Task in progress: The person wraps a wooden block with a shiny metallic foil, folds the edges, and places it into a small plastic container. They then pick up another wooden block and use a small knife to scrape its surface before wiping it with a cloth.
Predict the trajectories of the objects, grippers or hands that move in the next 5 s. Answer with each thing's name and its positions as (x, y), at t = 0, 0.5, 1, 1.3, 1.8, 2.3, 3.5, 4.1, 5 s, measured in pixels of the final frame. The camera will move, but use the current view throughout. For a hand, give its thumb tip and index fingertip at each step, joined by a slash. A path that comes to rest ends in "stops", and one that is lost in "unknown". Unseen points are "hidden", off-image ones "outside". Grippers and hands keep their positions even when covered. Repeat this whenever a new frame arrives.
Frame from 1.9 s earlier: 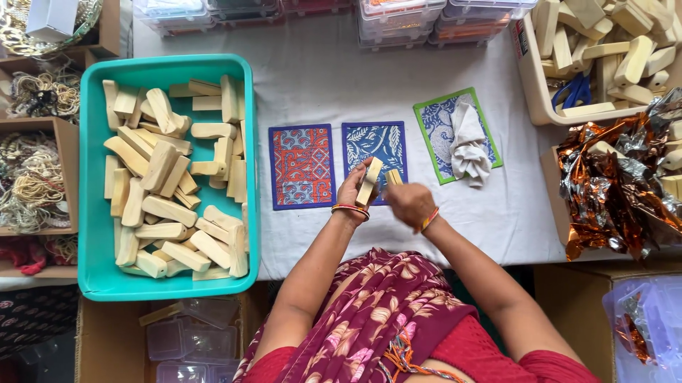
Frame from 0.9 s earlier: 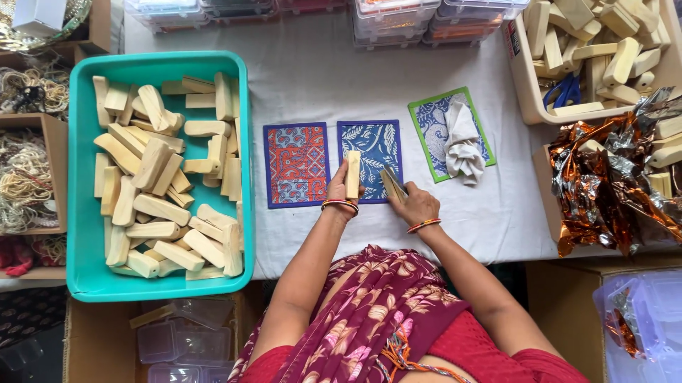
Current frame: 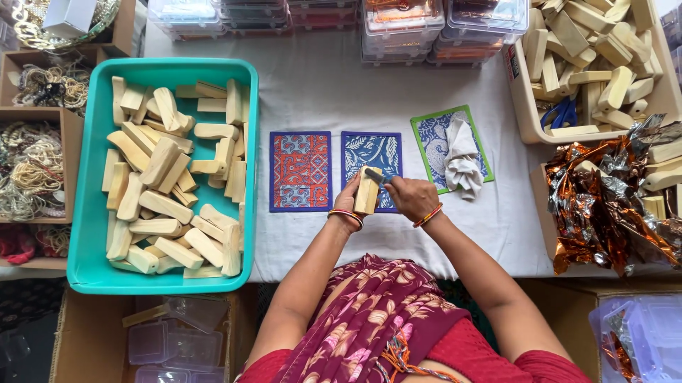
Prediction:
pale wooden block: (368, 190) (367, 195) (366, 192) (369, 188) (370, 186) (371, 184) (363, 187) (363, 185) (385, 185)
small metal knife: (379, 179) (381, 181) (384, 180) (368, 197) (373, 197) (396, 180) (366, 196) (374, 185) (407, 180)
left hand: (358, 175)/(364, 171) (361, 177)/(371, 174) (360, 178)/(368, 169) (358, 173)/(370, 169) (362, 171)/(371, 163) (366, 197)/(355, 168) (356, 174)/(362, 161) (356, 170)/(364, 160) (382, 172)/(387, 160)
right hand: (381, 192)/(394, 194) (382, 194)/(395, 198) (382, 190)/(393, 194) (379, 198)/(391, 200) (383, 196)/(393, 199) (402, 183)/(407, 190) (375, 194)/(387, 196) (380, 197)/(389, 199) (407, 189)/(411, 191)

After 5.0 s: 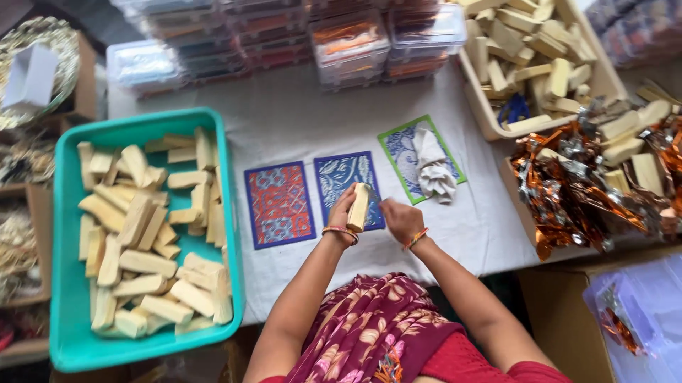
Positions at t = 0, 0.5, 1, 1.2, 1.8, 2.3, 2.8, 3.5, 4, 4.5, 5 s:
pale wooden block: (359, 206) (367, 204) (368, 205) (367, 206) (378, 209) (353, 206) (351, 205) (332, 211) (327, 211) (343, 197) (333, 207)
small metal knife: (377, 198) (386, 208) (375, 207) (383, 197) (384, 184) (353, 215) (360, 217) (330, 221) (344, 224) (360, 187) (332, 222)
left hand: (353, 195)/(356, 183) (370, 214)/(369, 193) (361, 193)/(369, 193) (359, 193)/(369, 193) (380, 204)/(367, 186) (364, 214)/(336, 194) (340, 200)/(341, 183) (318, 201)/(321, 186) (312, 200)/(314, 185) (323, 201)/(326, 197) (321, 211)/(326, 190)
right hand: (379, 207)/(383, 208) (395, 215)/(394, 218) (381, 216)/(384, 219) (385, 215)/(388, 218) (399, 189)/(399, 198) (362, 214)/(372, 212) (371, 212)/(376, 214) (343, 215)/(358, 214) (345, 215)/(354, 215) (348, 207)/(364, 198) (342, 215)/(354, 215)

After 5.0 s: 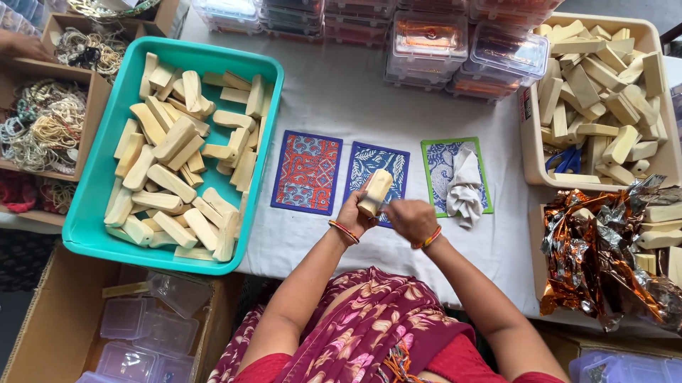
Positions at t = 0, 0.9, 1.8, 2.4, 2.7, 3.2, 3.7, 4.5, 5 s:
pale wooden block: hidden hidden (386, 215) (392, 206) (385, 203) (384, 202) (386, 202) (382, 198) (389, 200)
small metal knife: (374, 205) (401, 191) (375, 211) (417, 189) (401, 190) (400, 191) (398, 190) (389, 203) (413, 198)
left hand: (364, 192)/(374, 174) (387, 192)/(384, 176) (371, 179)/(382, 171) (396, 207)/(388, 184) (377, 186)/(392, 189) (378, 188)/(388, 178) (372, 180)/(389, 182) (374, 183)/(386, 174) (393, 202)/(389, 181)
right hand: (387, 202)/(398, 206) (408, 202)/(410, 211) (389, 209)/(393, 209) (424, 200)/(422, 210) (406, 200)/(409, 206) (405, 201)/(413, 208) (403, 197)/(410, 206) (396, 211)/(398, 213) (417, 205)/(421, 214)

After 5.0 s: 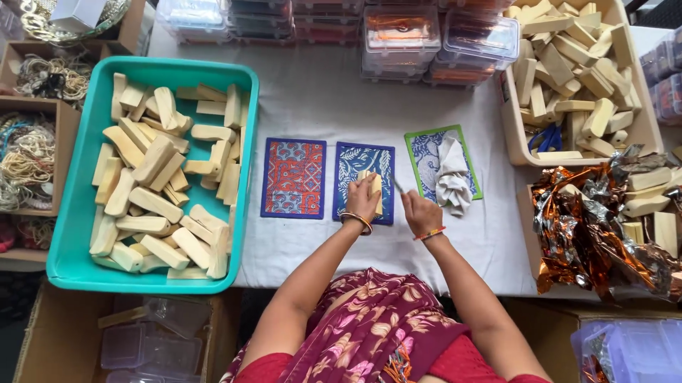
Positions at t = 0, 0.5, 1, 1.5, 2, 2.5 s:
pale wooden block: (363, 178) (368, 185) (368, 185) (356, 198) (363, 187) (364, 190)
pale wooden block: (375, 191) (378, 196) (378, 196) (342, 186) (347, 192) (367, 204)
small metal knife: (399, 187) (378, 198) (396, 175) (389, 176) stops
left hand: (380, 193)/(373, 173) (359, 185)/(361, 167) (361, 176)/(365, 171) (342, 191)/(333, 184) (339, 194)/(339, 180) (354, 204)/(355, 202)
right hand: (403, 194)/(408, 202) (383, 204)/(390, 210) (399, 182)/(404, 186) (363, 209)/(363, 183) (377, 198)/(366, 183) (383, 199)/(373, 191)

